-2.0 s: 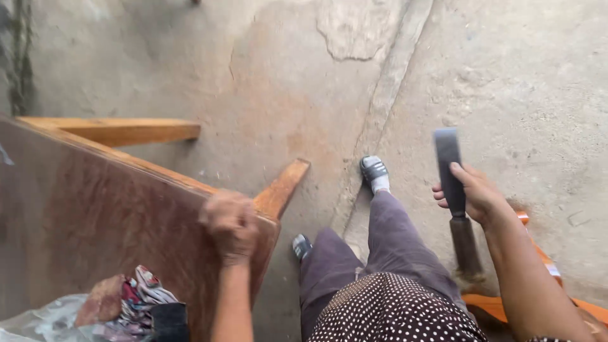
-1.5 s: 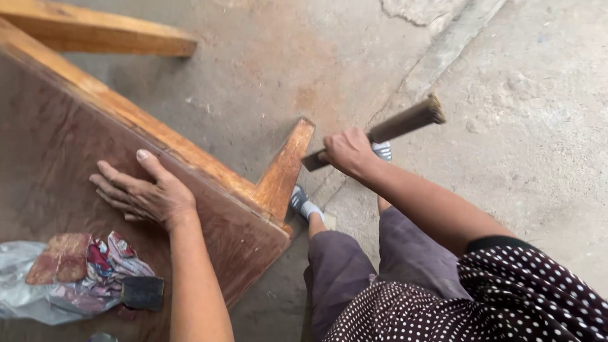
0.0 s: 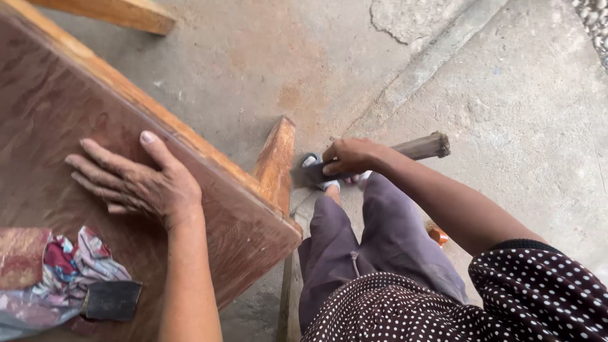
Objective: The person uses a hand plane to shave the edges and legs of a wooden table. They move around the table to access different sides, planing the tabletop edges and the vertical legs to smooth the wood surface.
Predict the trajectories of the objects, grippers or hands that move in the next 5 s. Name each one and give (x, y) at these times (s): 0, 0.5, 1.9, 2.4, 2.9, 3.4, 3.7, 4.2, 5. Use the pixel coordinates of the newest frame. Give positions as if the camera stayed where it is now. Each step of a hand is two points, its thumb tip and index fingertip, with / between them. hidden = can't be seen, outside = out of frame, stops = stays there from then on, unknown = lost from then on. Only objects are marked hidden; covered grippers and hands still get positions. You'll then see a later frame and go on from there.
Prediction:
wide chisel with wooden handle: (369, 160) (335, 127) (336, 126) (340, 140) (344, 128) (350, 142) (361, 195) (345, 228) (334, 210)
left hand: (146, 133)/(81, 143) (158, 172)/(106, 192) (157, 172)/(106, 192) (157, 175)/(104, 196) (158, 171)/(107, 192) (153, 173)/(100, 194) (147, 176)/(99, 194) stops
right hand: (327, 171)/(332, 169) (300, 155)/(309, 145) (297, 157)/(305, 145) (295, 178)/(306, 166) (299, 164)/(309, 151) (305, 179)/(318, 162) (344, 178)/(339, 167) (324, 228)/(310, 203) (318, 216)/(306, 193)

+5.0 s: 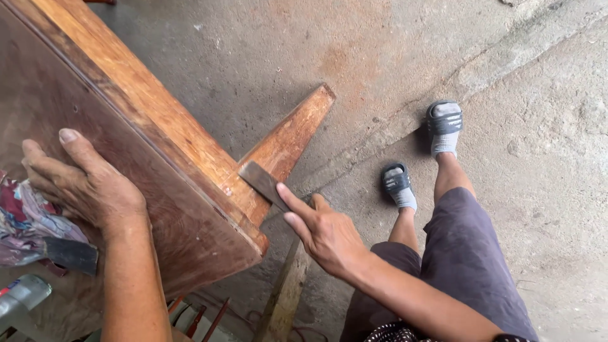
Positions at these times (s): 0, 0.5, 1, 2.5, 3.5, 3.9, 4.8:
wide chisel with wooden handle: (318, 226) (355, 196) (346, 131) (338, 114) (328, 133) (347, 116) (340, 129)
right hand: (293, 229)/(287, 194) (324, 175)/(318, 166) (266, 170)/(301, 157) (255, 166)/(288, 147) (237, 191)/(271, 175) (261, 165)/(296, 149) (256, 177)/(287, 164)

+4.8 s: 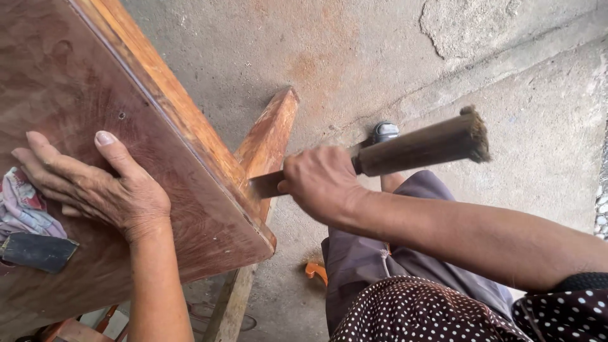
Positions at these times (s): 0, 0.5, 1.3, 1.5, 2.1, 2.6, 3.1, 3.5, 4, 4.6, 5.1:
wide chisel with wooden handle: (351, 164) (366, 201) (318, 246) (318, 246) (320, 247) (324, 245) (373, 182) (356, 167) (362, 184) (352, 165) (357, 154)
right hand: (280, 191)/(304, 183) (345, 178)/(346, 179) (289, 241)/(279, 207) (290, 242)/(279, 208) (293, 244)/(281, 211) (297, 240)/(287, 205) (319, 186)/(333, 184) (286, 186)/(314, 179) (282, 208)/(311, 201) (279, 187)/(306, 179) (282, 194)/(307, 180)

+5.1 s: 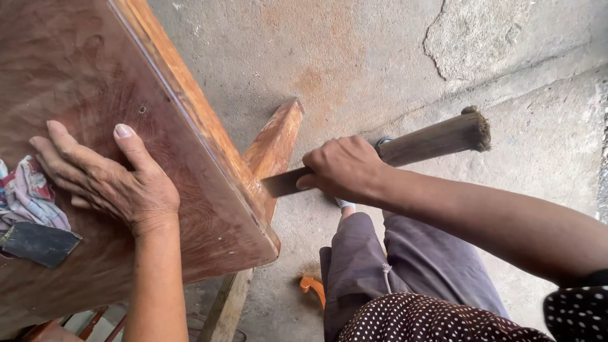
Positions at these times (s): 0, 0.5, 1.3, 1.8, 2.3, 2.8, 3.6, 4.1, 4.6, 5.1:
wide chisel with wooden handle: (371, 158) (358, 163) (361, 160) (366, 169) (364, 179) (364, 164) (393, 189) (371, 181) (342, 70) (300, 43)
left hand: (125, 131)/(57, 129) (123, 131)/(54, 129) (124, 131)/(54, 129) (124, 131)/(53, 129) (123, 131)/(50, 130) (123, 131)/(52, 131) (119, 133)/(49, 131) (103, 130)/(19, 126) (52, 119)/outside unknown
right hand: (295, 193)/(319, 181) (283, 190)/(309, 180) (283, 189)/(310, 178) (279, 201)/(303, 184) (275, 203)/(304, 194) (287, 186)/(310, 173) (350, 159)/(360, 173) (357, 158)/(354, 162) (321, 58)/(322, 71) (286, 54)/(293, 58)

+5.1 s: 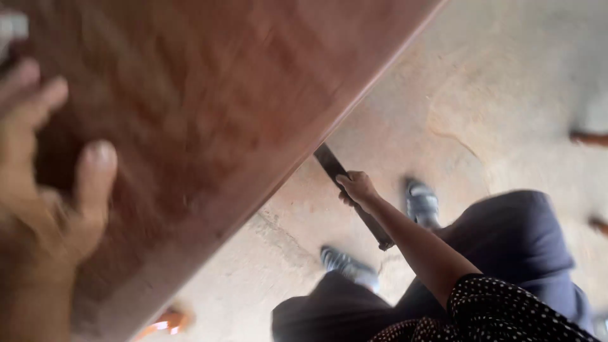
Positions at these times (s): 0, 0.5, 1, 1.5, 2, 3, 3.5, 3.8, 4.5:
wide chisel with wooden handle: (353, 197) (331, 202) (331, 215) (332, 212) (332, 213) (335, 213) (332, 211) (334, 214) (333, 216)
right hand: (340, 187)/(339, 193) (321, 190)/(323, 194) (314, 201)/(316, 205) (314, 200)/(315, 203) (313, 200)/(314, 204) (313, 200)/(315, 204) (311, 196)/(311, 198) stops

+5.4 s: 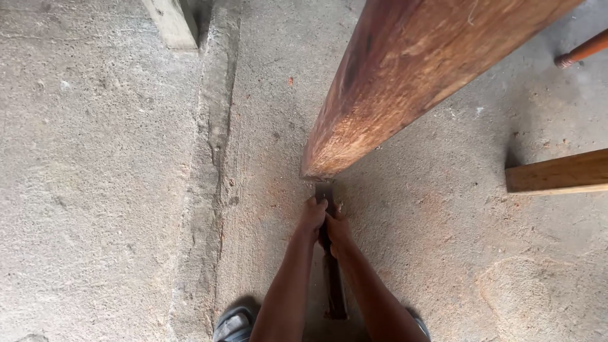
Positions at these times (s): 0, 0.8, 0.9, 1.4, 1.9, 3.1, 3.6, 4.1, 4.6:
wide chisel with wooden handle: (330, 249) (329, 250) (330, 251) (322, 255) (322, 251) (332, 257) (337, 271) (317, 247) (321, 254)
left hand: (326, 201)/(329, 200) (329, 198)/(333, 198) (331, 196)/(335, 197) (321, 204)/(327, 201) (318, 199)/(321, 199) (333, 194)/(336, 193) (337, 206)/(344, 203) (316, 196)/(322, 195) (323, 192)/(329, 191)
right hand: (323, 209)/(320, 214) (327, 210)/(322, 213) (328, 210)/(323, 213) (318, 213)/(317, 217) (316, 209)/(314, 211) (329, 210)/(324, 214) (336, 220)/(332, 219) (312, 209)/(312, 210) (320, 210)/(317, 209)

